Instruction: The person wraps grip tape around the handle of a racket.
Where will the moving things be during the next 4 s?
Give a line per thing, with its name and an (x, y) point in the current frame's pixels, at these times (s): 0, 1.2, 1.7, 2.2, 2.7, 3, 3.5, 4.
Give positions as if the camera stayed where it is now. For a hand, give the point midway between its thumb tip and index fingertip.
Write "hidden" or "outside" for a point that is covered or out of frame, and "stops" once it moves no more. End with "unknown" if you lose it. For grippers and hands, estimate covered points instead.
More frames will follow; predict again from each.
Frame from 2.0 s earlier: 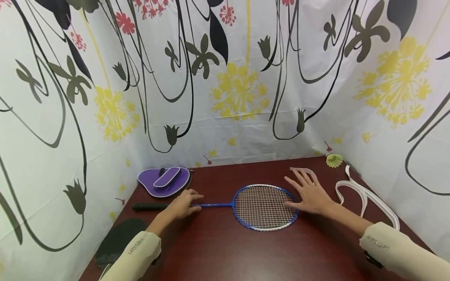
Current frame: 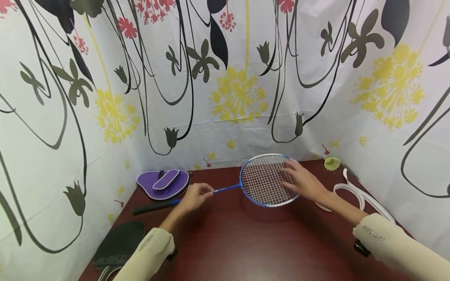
blue badminton racket: (237, 186) (245, 122) (246, 114) (243, 105) (237, 106) (232, 106) (228, 115) (229, 118)
left hand: (217, 193) (241, 148) (245, 144) (246, 153) (247, 154) (248, 156) (248, 162) (247, 165)
right hand: (285, 177) (244, 142) (242, 134) (242, 126) (239, 126) (246, 131) (275, 149) (298, 164)

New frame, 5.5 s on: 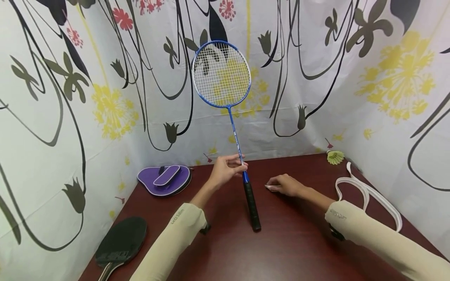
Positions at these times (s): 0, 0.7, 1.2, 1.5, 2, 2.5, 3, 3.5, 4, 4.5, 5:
blue badminton racket: (231, 115) (231, 115) (231, 115) (231, 115) (232, 114) (232, 112) (228, 114) (226, 115) (223, 115) (216, 113) (202, 117)
white grip tape: (361, 187) (357, 185) (351, 188) (347, 187) (347, 187) (348, 188) (347, 188) (344, 190) (340, 191) (330, 197) (327, 200)
left hand: (251, 162) (251, 162) (250, 162) (250, 162) (251, 162) (251, 162) (243, 167) (242, 187) (244, 193) (236, 193) (233, 195)
right hand: (271, 187) (262, 177) (254, 183) (253, 184) (252, 184) (249, 184) (246, 185) (244, 186) (240, 188) (237, 189) (232, 189)

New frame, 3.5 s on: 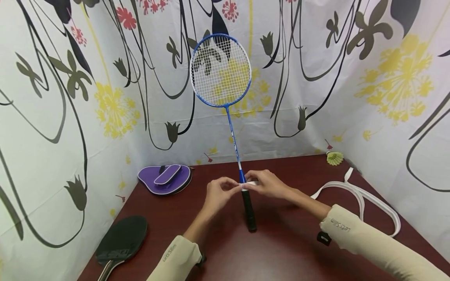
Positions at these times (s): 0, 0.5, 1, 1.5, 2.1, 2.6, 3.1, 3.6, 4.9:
blue badminton racket: (229, 114) (226, 114) (220, 112) (205, 116) (217, 113) (212, 114) (204, 118) (200, 120) (199, 125)
white grip tape: (348, 187) (344, 187) (334, 193) (332, 195) (331, 195) stops
left hand: (244, 185) (247, 192) (239, 192) (236, 194) (237, 193) (237, 191) (236, 192) (234, 193) (235, 189)
right hand: (247, 185) (243, 187) (239, 187) (235, 187) (237, 190) (235, 190) (236, 190) (235, 191) (235, 197)

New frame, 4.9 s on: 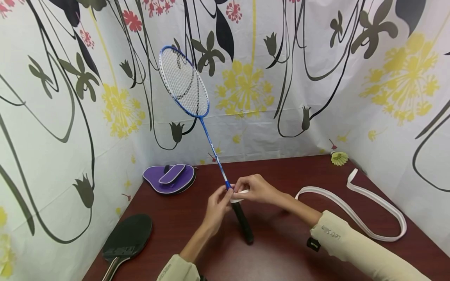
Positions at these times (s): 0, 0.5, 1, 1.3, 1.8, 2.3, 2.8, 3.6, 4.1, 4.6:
blue badminton racket: (203, 125) (202, 132) (198, 131) (196, 131) (196, 132) (195, 134) (195, 133) (197, 135) (201, 132) (201, 131)
white grip tape: (332, 197) (331, 197) (331, 199) (333, 201) (334, 203) (335, 205) (336, 206) (338, 208) (343, 212) (348, 216)
left hand: (238, 188) (233, 186) (231, 186) (231, 184) (232, 183) (230, 185) (230, 186) (234, 183) (241, 179) (241, 175)
right hand: (238, 196) (238, 199) (237, 199) (236, 200) (238, 201) (240, 201) (237, 202) (242, 199) (247, 196) (248, 192)

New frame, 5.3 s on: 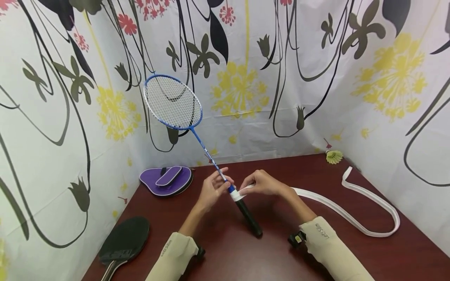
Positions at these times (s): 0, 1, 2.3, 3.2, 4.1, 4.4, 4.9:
blue badminton racket: (195, 134) (196, 131) (199, 127) (203, 127) (196, 128) stops
white grip tape: (345, 215) (347, 218) (348, 223) (353, 227) (356, 227) stops

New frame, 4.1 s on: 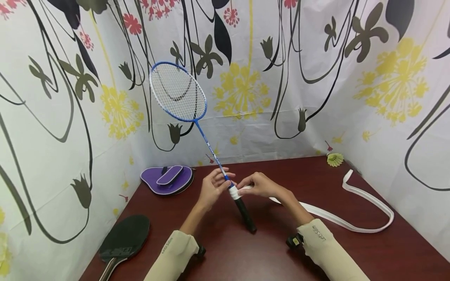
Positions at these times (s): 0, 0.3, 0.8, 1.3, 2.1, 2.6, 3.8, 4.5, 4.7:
white grip tape: (357, 229) (358, 229) (359, 228) (361, 228) (361, 226) (361, 224) (364, 224) stops

